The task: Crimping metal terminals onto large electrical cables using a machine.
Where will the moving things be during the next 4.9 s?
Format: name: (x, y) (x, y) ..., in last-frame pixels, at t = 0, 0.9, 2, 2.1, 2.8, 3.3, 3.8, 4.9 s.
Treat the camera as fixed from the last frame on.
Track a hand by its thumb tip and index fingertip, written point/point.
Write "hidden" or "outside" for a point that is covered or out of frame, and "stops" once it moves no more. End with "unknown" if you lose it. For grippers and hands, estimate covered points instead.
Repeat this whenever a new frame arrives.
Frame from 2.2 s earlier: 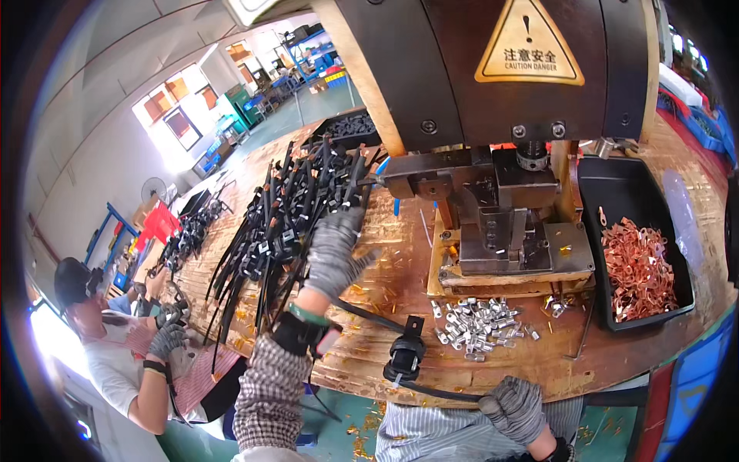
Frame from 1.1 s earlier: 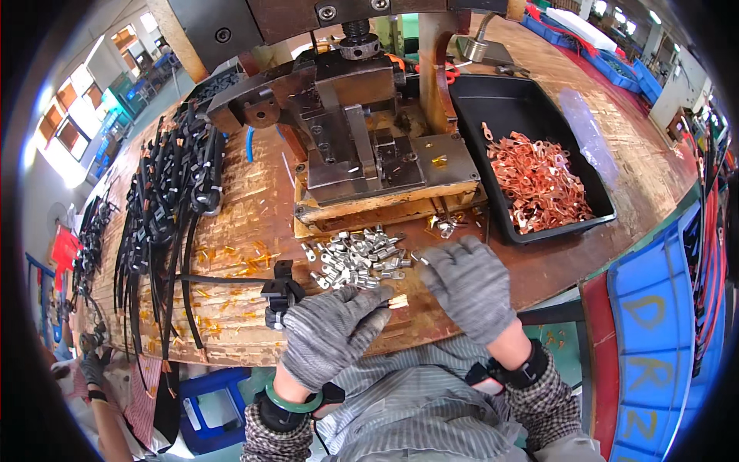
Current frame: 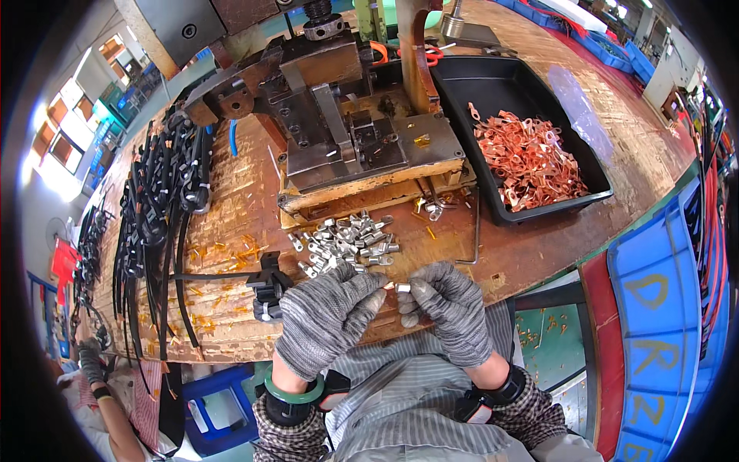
black cable with ring core and bracket: (269, 291) (271, 292) (266, 311) (253, 333) (366, 340) (229, 222) (231, 208) (228, 214)
silver cable lug: (404, 288) (399, 290) (400, 291) (416, 300) (503, 245) (367, 157) (349, 143) hidden
left hand: (381, 298)/(380, 276) (383, 302)/(383, 277) (297, 330)/(255, 293) (283, 353)/(226, 304) (405, 407)/(304, 277) (219, 217)/(236, 201) (209, 199)/(229, 193) (210, 203)/(231, 196)
right hand: (419, 284)/(413, 281) (417, 283)/(409, 283) (417, 283)/(413, 284) (433, 290)/(423, 291) (515, 231)/(498, 235) (385, 153)/(379, 149) (359, 135)/(356, 131) (419, 258)/(423, 246)

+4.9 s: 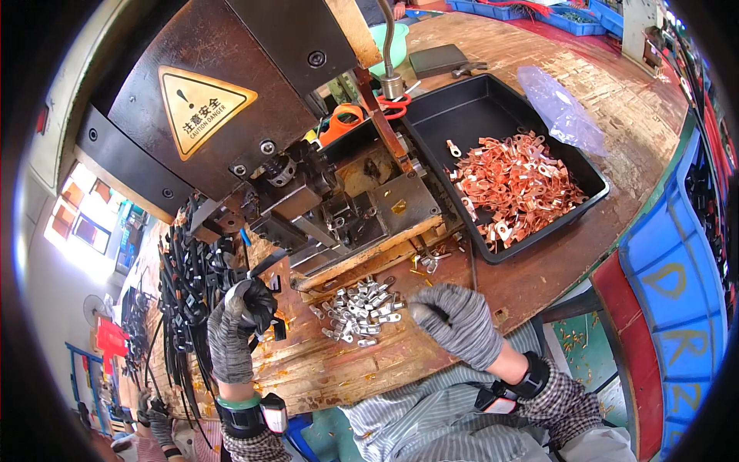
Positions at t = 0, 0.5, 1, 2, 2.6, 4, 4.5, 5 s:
black cable with ring core and bracket: (253, 303) (241, 402) (321, 409) (230, 360) (228, 360) (231, 365) stops
copper ring terminal: hidden hidden hidden hidden hidden (429, 321) (423, 340) (422, 351)
left hand: (236, 299)/(253, 286) (236, 409)/(212, 376) (298, 435)/(297, 414) (398, 378)/(399, 358) (401, 353)/(395, 331) (406, 362)/(404, 346) (406, 364)/(399, 350) (404, 363)/(400, 344)
right hand: (418, 314)/(420, 301) (412, 324)/(411, 306) (375, 411)/(395, 373) (415, 370)/(430, 361) (485, 198)/(475, 185) (449, 313)/(446, 306) (440, 335)/(433, 327) (433, 357)/(423, 344)

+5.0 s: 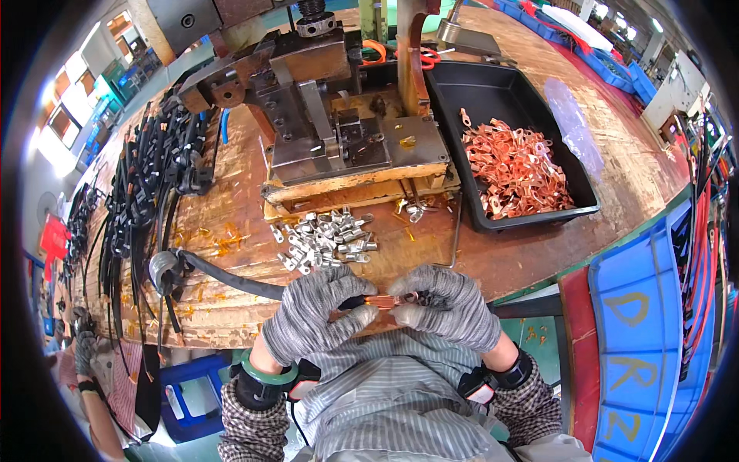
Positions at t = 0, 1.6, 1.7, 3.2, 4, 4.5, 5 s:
black cable with ring core and bracket: (167, 271) (163, 247) (161, 245) (273, 163) (157, 235) (150, 272) (148, 273)
copper ring terminal: (395, 300) (348, 184) (344, 178) (337, 143) (362, 179) (357, 268) (370, 293)
left hand: (370, 311)/(369, 287) (278, 208)/(273, 216) (276, 204)/(271, 211) (261, 163)/(264, 161) (271, 199)/(261, 214) (295, 270)/(284, 264) (295, 294)/(288, 279)
right hand: (405, 309)/(397, 292) (370, 185)/(365, 176) (365, 177)/(361, 168) (406, 105)/(404, 105) (416, 164)/(411, 156) (365, 270)/(367, 296) (370, 286)/(375, 309)

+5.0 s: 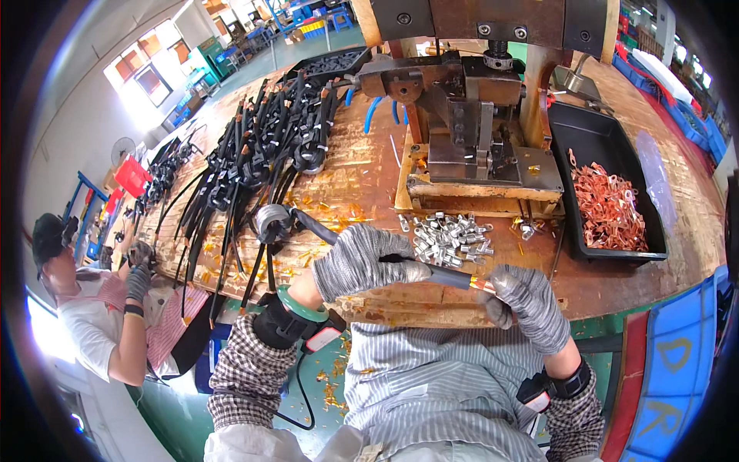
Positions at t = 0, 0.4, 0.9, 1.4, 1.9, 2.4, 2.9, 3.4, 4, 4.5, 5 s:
black cable with ring core and bracket: (274, 223) (273, 223) (283, 224) (439, 299) hidden hidden hidden hidden hidden hidden hidden
black cable with ring core and bracket: hidden hidden hidden hidden hidden hidden hidden hidden hidden (346, 252) (383, 254)
copper ring terminal: (486, 285) (480, 304) hidden hidden hidden hidden hidden hidden hidden hidden hidden
left hand: (418, 275)/(410, 262) (415, 287)/(405, 267) (291, 238)/(284, 204) (445, 331)/(428, 273) (440, 337)/(449, 301) (425, 295)/(430, 280) (411, 254)/(410, 236) (321, 157)/(316, 141) (289, 269)/(291, 257) (354, 303)/(367, 296) (452, 328)/(457, 276)
right hand: (493, 277)/(485, 301) (477, 310)/(479, 317) (489, 310)/(490, 322) (462, 363)/(487, 274) unknown

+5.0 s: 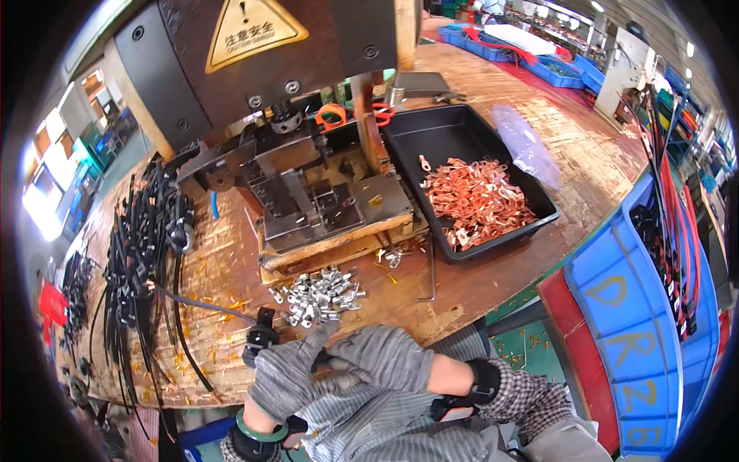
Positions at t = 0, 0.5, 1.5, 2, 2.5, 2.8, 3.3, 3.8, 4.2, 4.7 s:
silver cable lug: hidden hidden hidden (379, 320) (378, 318) (376, 316) (373, 324) (374, 333) (366, 335) (367, 334)
left hand: (351, 382)/(333, 335) (337, 378)/(329, 358) (354, 340)/(349, 320) (350, 326)/(349, 311) (351, 326)/(351, 314) (355, 328)/(354, 314) (367, 338)/(359, 320) (374, 353)/(358, 338) (325, 378)/(279, 346) (276, 364)/(240, 340)
right hand: (345, 376)/(329, 350) (355, 369)/(357, 361) (387, 305)/(388, 292) (395, 324)/(394, 323) (393, 324)/(391, 320) (393, 321)/(390, 316) (388, 321)/(388, 318) (383, 327)/(381, 326) (376, 328)/(378, 329) (377, 326)/(379, 328)

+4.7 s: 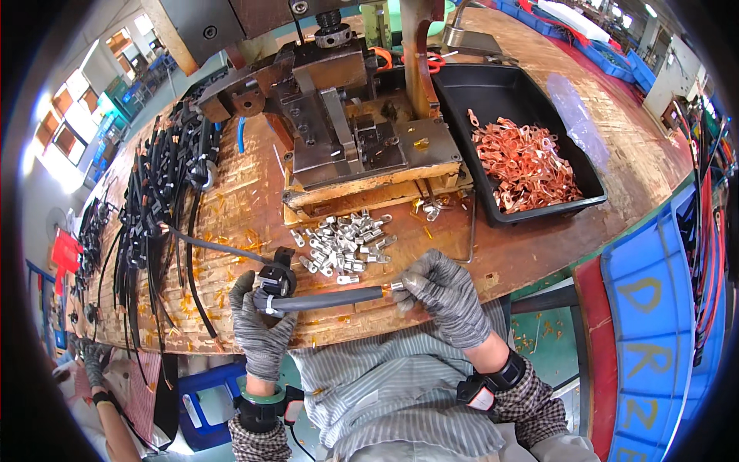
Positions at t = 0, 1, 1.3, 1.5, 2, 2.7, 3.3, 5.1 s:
black cable with ring core and bracket: (273, 290) (225, 214) (224, 217) (227, 214) (227, 215) (223, 221) (298, 308) (197, 269)
silver cable lug: (397, 285) (362, 157) (348, 152) (349, 147) (347, 147) (406, 186) (487, 247) hidden
left hand: (291, 307)/(257, 278) (223, 206)/(213, 200) (221, 213)/(205, 209) (223, 211)/(208, 209) (224, 211)/(210, 208) (224, 208)/(215, 203) (298, 315)/(273, 275) (350, 343)/(342, 311)
right hand: (410, 278)/(412, 281) (372, 149)/(366, 163) (359, 140)/(352, 153) (358, 136)/(353, 150) (361, 133)/(358, 149) (471, 131)/(462, 149) (494, 202)/(477, 214) (391, 328)/(386, 307)

